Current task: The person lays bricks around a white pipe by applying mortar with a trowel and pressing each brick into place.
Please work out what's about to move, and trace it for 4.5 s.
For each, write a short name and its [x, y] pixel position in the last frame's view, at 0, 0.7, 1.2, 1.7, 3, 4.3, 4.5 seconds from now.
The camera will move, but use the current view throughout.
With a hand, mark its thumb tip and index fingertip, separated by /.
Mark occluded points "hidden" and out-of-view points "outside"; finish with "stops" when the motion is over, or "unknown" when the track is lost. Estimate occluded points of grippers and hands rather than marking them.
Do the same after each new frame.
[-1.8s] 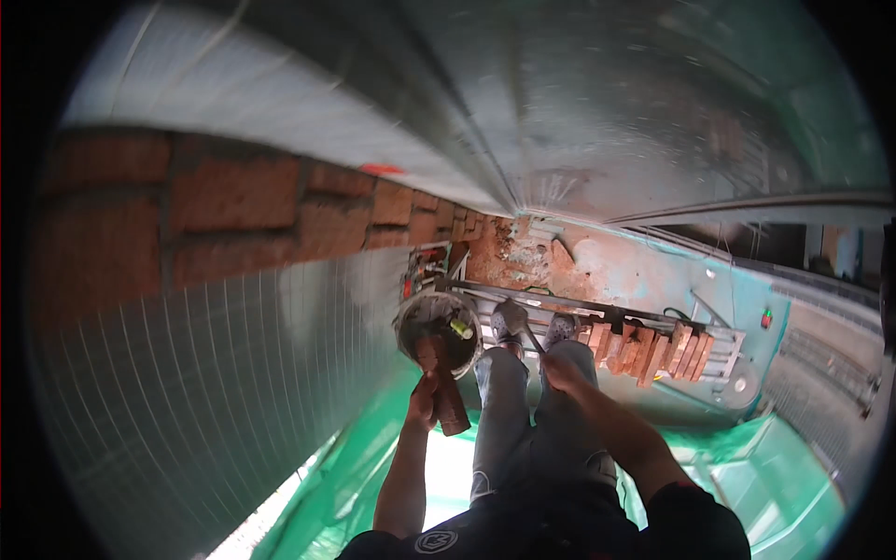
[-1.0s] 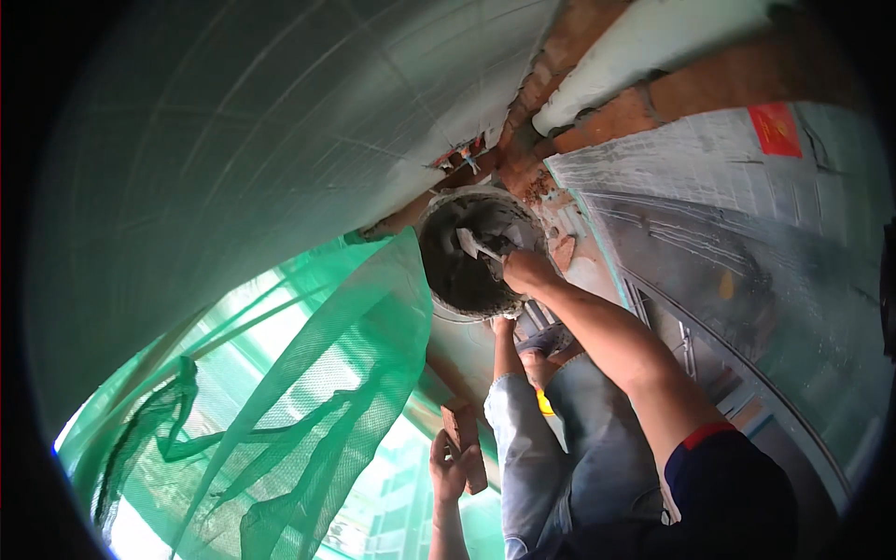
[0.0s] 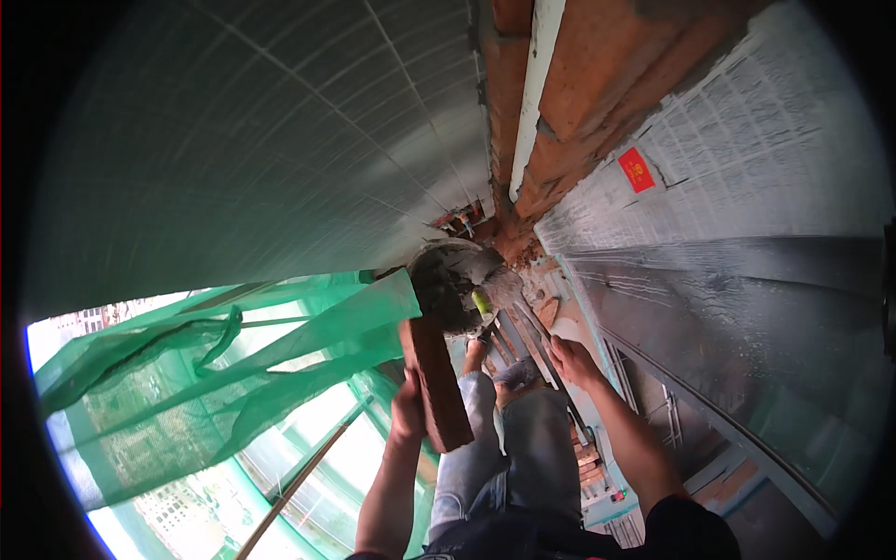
red clay brick: [435, 384] [403, 373] [369, 390] [203, 455] [370, 392] [189, 510] hidden
long flat steel brick trowel: [521, 311] [634, 396] [584, 484] [643, 522] [473, 283] [551, 436] [556, 461]
left hand: [405, 372]/[435, 363] [445, 417]/[370, 358] [466, 419]/[307, 365] [332, 486]/[159, 442] [328, 389]/[338, 387] [285, 535]/[133, 490] unknown
right hand: [557, 336]/[553, 357] [642, 511]/[630, 514] outside/[655, 550] outside [465, 308]/[462, 320] [583, 540]/[594, 516] outside/[623, 542]

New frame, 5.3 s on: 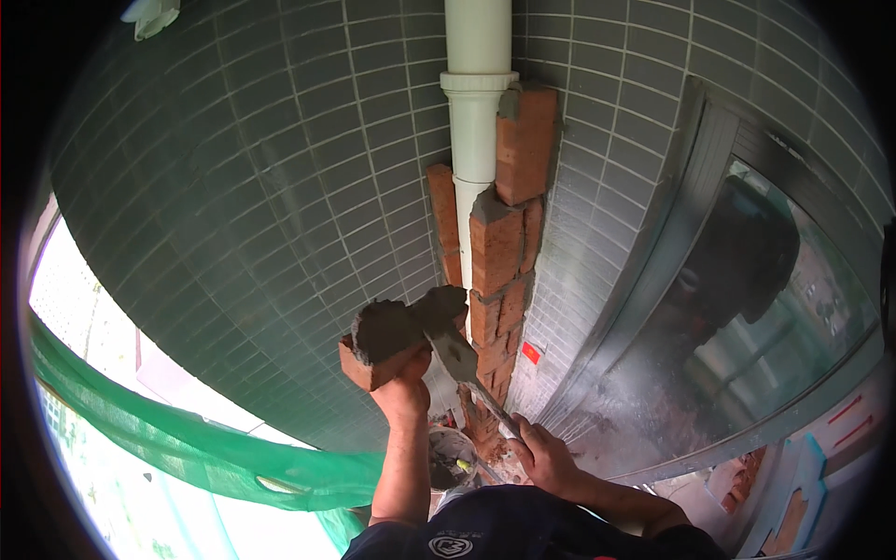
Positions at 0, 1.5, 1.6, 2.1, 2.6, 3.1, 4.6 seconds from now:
red clay brick: [400, 337] [433, 167] [447, 154] [470, 149] [478, 149] stops
long flat steel brick trowel: [473, 381] [558, 406] [562, 419] [562, 435] [539, 422] [587, 286] [589, 117]
left hand: [419, 351]/[414, 341] [438, 177]/[411, 156] [453, 161]/[427, 143] [479, 150]/[458, 134] [483, 152]/[467, 135] [484, 160]/[470, 139] [489, 159]/[473, 139]
right hand: [512, 444]/[518, 417] [561, 469]/[567, 456] [561, 477]/[567, 466] [562, 488]/[567, 479] [546, 475]/[549, 475] [611, 386]/[614, 362] [649, 161]/[633, 139]

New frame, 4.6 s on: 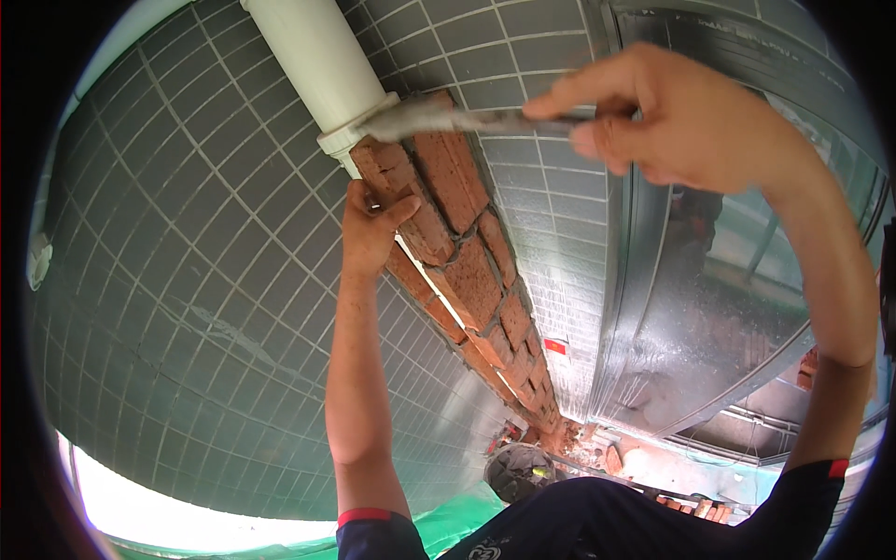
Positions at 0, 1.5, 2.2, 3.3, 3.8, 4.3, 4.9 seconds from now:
red clay brick: [403, 200] [405, 193] [409, 196] [407, 199] [401, 193] [377, 163] [378, 141]
long flat steel brick trowel: [483, 123] [504, 215] [502, 211] [542, 294] [556, 311] [564, 327] [507, 245]
left hand: [414, 203]/[388, 187] [418, 197]/[392, 193] [420, 201]/[393, 197] [416, 187]/[392, 188] [408, 186]/[388, 187] [376, 155]/[355, 150] [384, 129]/[363, 129]
right hand: [588, 147]/[555, 119] [532, 309]/[523, 333] [537, 296]/[534, 330] [572, 365]/[571, 400] [581, 378]/[577, 410] [586, 391]/[582, 418] [571, 277]/[588, 289]

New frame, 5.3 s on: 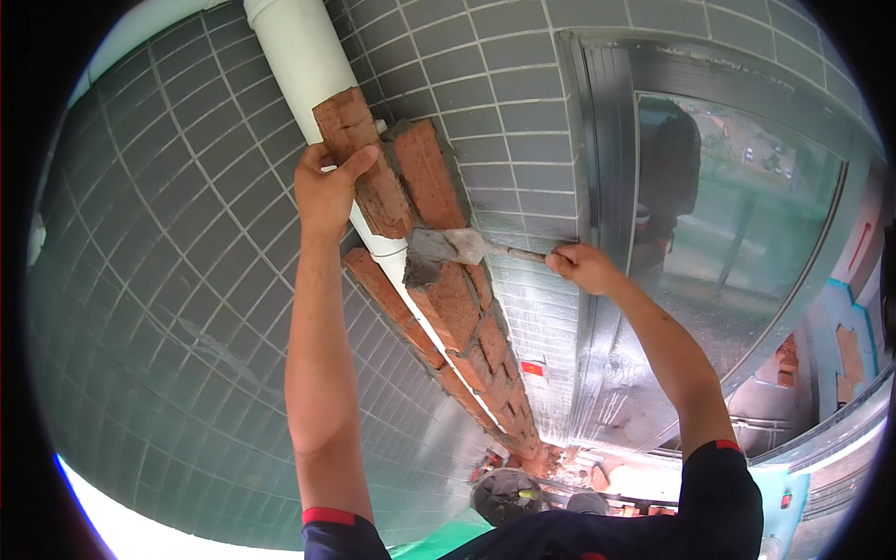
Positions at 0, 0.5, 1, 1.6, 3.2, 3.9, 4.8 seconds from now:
red clay brick: [364, 164] [360, 164] [360, 155] [353, 139] [398, 366] [390, 440] outside
long flat steel brick trowel: [483, 248] [483, 261] [467, 260] [456, 248] [442, 204] [503, 374] [540, 507]
left hand: [371, 150]/[350, 150] [361, 152]/[342, 148] [362, 141]/[342, 141] [359, 122]/[334, 126] [399, 386]/[385, 356] [375, 457]/[376, 419] outside
right hand: [547, 261]/[561, 271] [529, 295]/[534, 317] [503, 298]/[505, 321] [497, 285]/[500, 308] [490, 249]/[499, 282] [547, 406]/[554, 439] [554, 510]/[568, 514]

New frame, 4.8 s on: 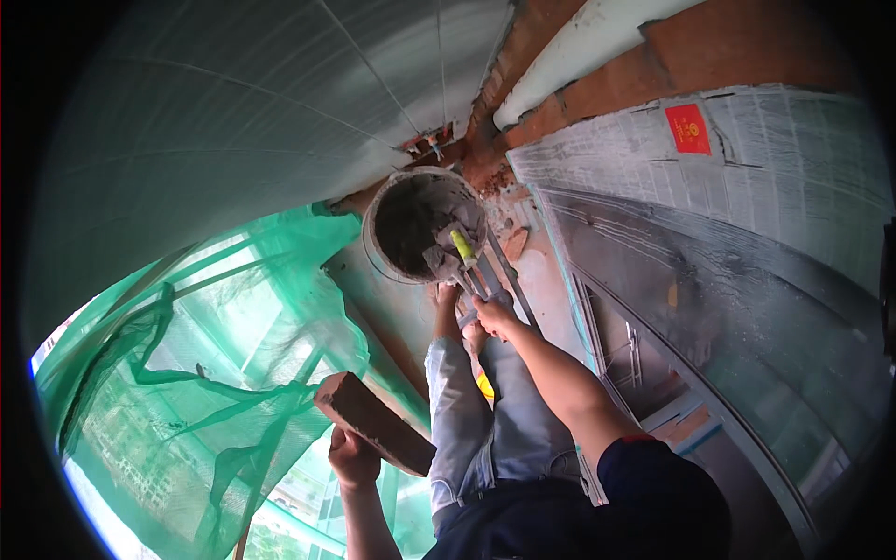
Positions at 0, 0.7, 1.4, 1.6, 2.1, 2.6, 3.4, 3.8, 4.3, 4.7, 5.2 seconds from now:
red clay brick: [375, 424] [421, 385] [536, 367] [561, 368] [560, 378] [565, 523] hidden hidden hidden hidden hidden
long flat steel brick trowel: [459, 280] [551, 249] [653, 404] [752, 447] [742, 411] [655, 403] [652, 391] [655, 377] [656, 364] [766, 421] hidden
left hand: [342, 433]/[354, 410] [422, 413]/[411, 370] [526, 391]/[546, 361] [543, 396]/[568, 368] [562, 406]/[584, 374] outside unknown
right hand: [472, 299]/[484, 323] [577, 279]/[587, 290] [670, 494]/[662, 482] [723, 543]/[706, 529] [716, 506]/[701, 495] [646, 481]/[631, 477] [625, 456]/[603, 448] [626, 437]/[608, 434] [628, 433]/[605, 429] [705, 502]/[705, 466] unknown

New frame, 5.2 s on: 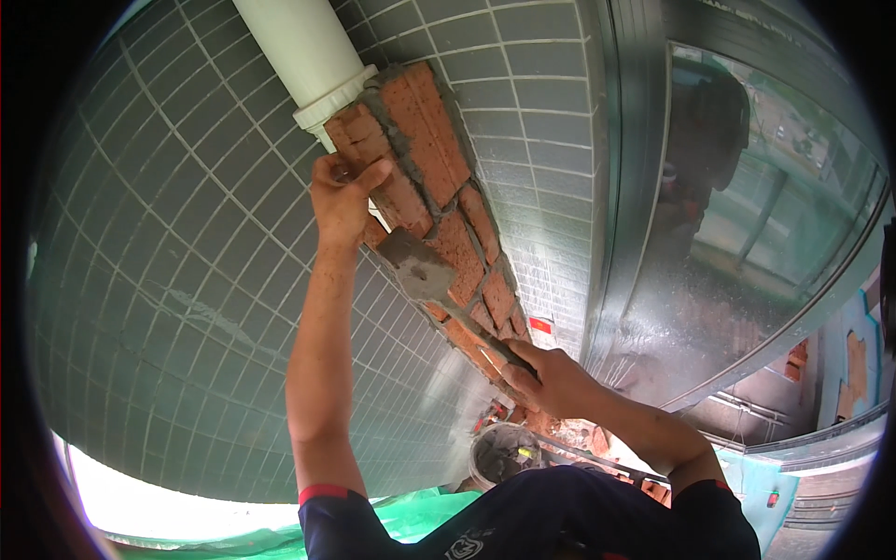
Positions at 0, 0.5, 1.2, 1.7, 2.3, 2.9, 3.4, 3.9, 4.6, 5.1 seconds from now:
long flat steel brick trowel: [445, 300] [439, 312] [470, 285] [484, 256] [445, 286] [471, 258] [516, 336] [527, 460] [524, 518] [523, 516]
left hand: [383, 164]/[354, 161] [387, 161]/[358, 158] [393, 162]/[359, 157] [389, 163]/[357, 157] [386, 165]/[359, 155] [390, 168]/[363, 158] [383, 283]/[380, 283] [521, 474]/[547, 472] [535, 521]/[540, 528] [535, 520]/[539, 527]
right hand: [507, 381]/[505, 356] [507, 387]/[510, 380] [526, 348]/[531, 366] [482, 315]/[474, 342] [442, 347]/[434, 369] [479, 328]/[467, 355] [544, 390]/[538, 422] [541, 467]/[554, 485] [527, 454]/[534, 457] [525, 459]/[528, 459]

